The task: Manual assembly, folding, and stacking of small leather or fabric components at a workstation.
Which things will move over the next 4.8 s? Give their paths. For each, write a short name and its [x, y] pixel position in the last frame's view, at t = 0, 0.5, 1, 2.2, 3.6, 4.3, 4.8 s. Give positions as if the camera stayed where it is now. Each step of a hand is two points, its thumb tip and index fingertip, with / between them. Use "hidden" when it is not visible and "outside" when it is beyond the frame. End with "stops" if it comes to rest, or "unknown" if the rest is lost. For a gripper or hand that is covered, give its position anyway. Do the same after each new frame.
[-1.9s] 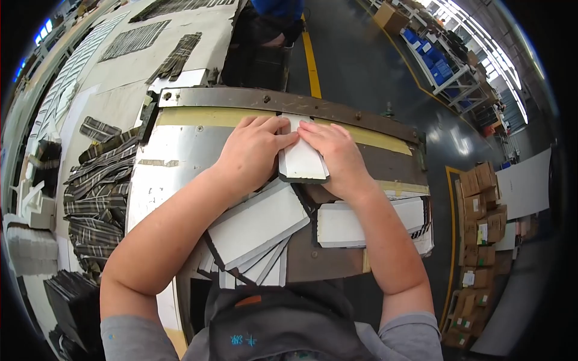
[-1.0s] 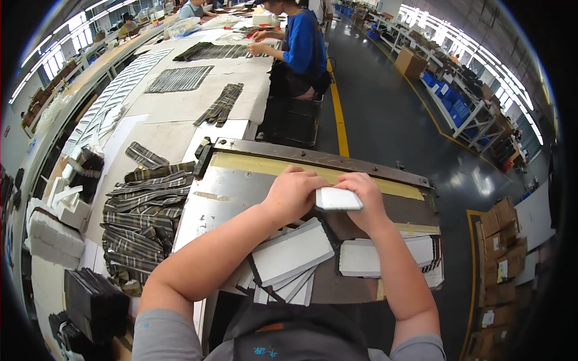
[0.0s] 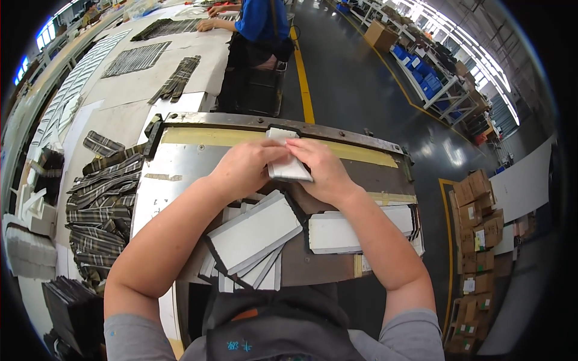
white-backed dark fabric panel: [287, 157] [283, 165] [276, 163] [293, 186] [294, 195] [303, 197] [306, 198]
left hand: [270, 172]/[288, 159] [261, 164]/[279, 156] [256, 155]/[270, 150] [287, 152]/[276, 160] [286, 164]/[277, 172] [290, 165]/[277, 168] [292, 167]/[270, 172]
right hand: [293, 170]/[288, 148] [296, 168]/[286, 155] [300, 164]/[288, 159] [304, 152]/[305, 139] [290, 169]/[295, 169] [307, 164]/[300, 160] [292, 166]/[296, 162]

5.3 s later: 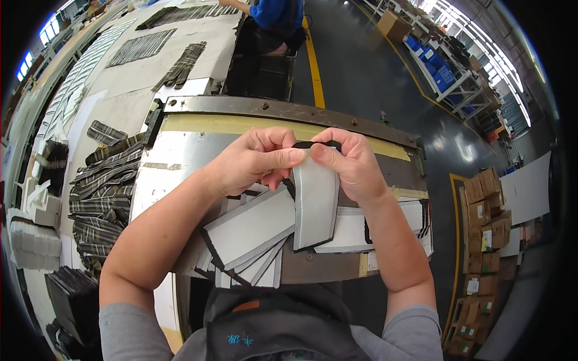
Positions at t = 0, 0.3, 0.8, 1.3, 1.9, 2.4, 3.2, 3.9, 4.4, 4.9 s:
white-backed dark fabric panel: [316, 195] [315, 192] [305, 184] [304, 181] [306, 181] [308, 199] [298, 214] [296, 216] [294, 217] [292, 196]
left hand: [302, 151]/[281, 164] [289, 126]/[282, 159] [293, 143]/[267, 155] [285, 139]/[260, 153] [288, 139]/[281, 146] [290, 140]/[283, 159] [298, 156]/[288, 172] [298, 153]/[288, 170] [299, 157]/[289, 173] [277, 122]/[281, 146]
right hand: [312, 148]/[307, 149] [314, 145]/[307, 146] [305, 150]/[302, 147] [301, 155]/[301, 149] [304, 159]/[305, 129] [304, 165]/[307, 150] [297, 178]/[305, 170] [296, 178]/[302, 170] [297, 178]/[303, 172] [306, 156]/[308, 146]

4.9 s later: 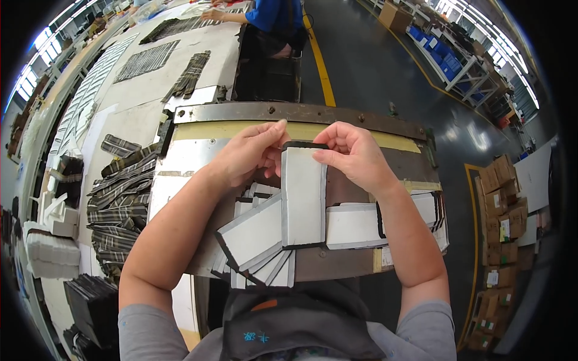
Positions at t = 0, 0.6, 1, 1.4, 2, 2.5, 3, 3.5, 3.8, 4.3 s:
white-backed dark fabric panel: [303, 195] [305, 193] [307, 178] [302, 160] [304, 157] [304, 161] [304, 166] [301, 169] stops
left hand: [283, 124]/[288, 147] [301, 153]/[293, 154] [298, 148]/[294, 144] [290, 157]/[290, 140] [294, 155]/[299, 133] [294, 158]/[295, 138] [293, 164]/[294, 143] [292, 168]/[296, 146] [293, 174]/[307, 157] [282, 131]/[277, 128]
right hand: [314, 155]/[316, 145] [314, 150]/[312, 142] [320, 141]/[316, 130] [306, 160]/[301, 134] [305, 159]/[309, 131] [308, 162]/[306, 140] [309, 168]/[315, 126] [319, 164]/[320, 135] [320, 157]/[327, 139] [335, 135]/[337, 132]

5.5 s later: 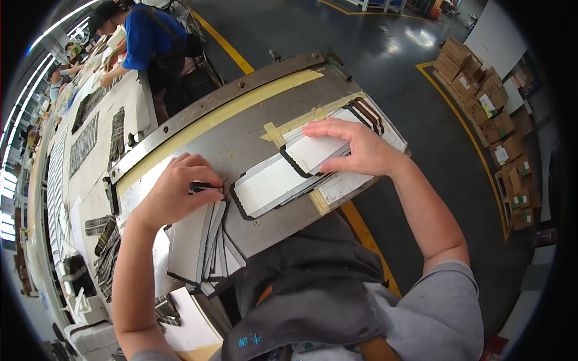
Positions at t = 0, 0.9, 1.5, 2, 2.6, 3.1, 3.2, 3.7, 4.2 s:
white-backed dark fabric panel: [318, 147] [322, 58] [199, 142] [208, 142] [215, 148] [200, 125] [168, 109] [191, 138] [211, 142]
left hand: [221, 199]/[223, 186] [321, 162]/[329, 147] [187, 161]/[194, 137] [189, 159]/[199, 142] [195, 160]/[201, 142] [196, 145]/[199, 147] [171, 132]/[166, 130] [203, 158]/[208, 139] [188, 157]/[194, 138]
right hand: [322, 174]/[304, 132] [330, 64]/[338, 77] [213, 147]/[197, 149] [227, 143]/[202, 136] [221, 145]/[204, 136] [215, 129]/[208, 119] [208, 109]/[206, 100] [215, 151]/[196, 134] [229, 145]/[199, 133]

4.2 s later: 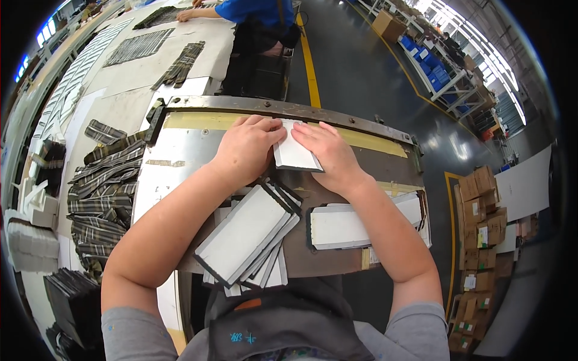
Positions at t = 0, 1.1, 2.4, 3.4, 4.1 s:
white-backed dark fabric panel: [294, 147] [290, 151] hidden [236, 218] [236, 218]
white-backed dark fabric panel: [406, 212] [406, 212] [381, 173] [291, 150] [295, 149]
staggered stack of white-backed panels: [341, 227] [341, 227] [336, 221] [312, 223] [312, 223]
left hand: [265, 144]/[283, 132] [266, 158]/[288, 147] [347, 226]/[364, 217] [266, 149]/[279, 135] [261, 153]/[283, 130]
right hand: [308, 161]/[291, 131] [308, 153]/[302, 144] [392, 179]/[384, 171] [309, 155]/[292, 136] [308, 157]/[294, 133]

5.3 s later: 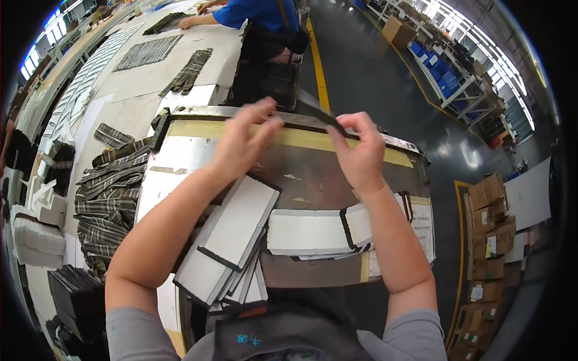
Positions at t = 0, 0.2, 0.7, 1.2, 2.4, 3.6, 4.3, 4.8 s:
white-backed dark fabric panel: [321, 113] [287, 135] [292, 154] [292, 155] [249, 236] [242, 214] stops
white-backed dark fabric panel: [372, 221] [372, 221] [372, 221] [372, 221] [372, 221] [451, 141] [377, 198] [389, 94]
left hand: [276, 144]/[278, 118] [275, 151]/[294, 122] [268, 165]/[296, 151] [261, 154]/[284, 142] [241, 200]/[257, 202] [321, 234]/[347, 218] [353, 207]/[366, 205] [318, 209]/[319, 180]
right hand: [323, 140]/[326, 133] [305, 158]/[303, 153] [302, 168]/[291, 141] [306, 164]/[294, 142] [390, 191]/[377, 154] [449, 137]/[444, 128] [367, 212]/[362, 195] [387, 113]/[383, 99]

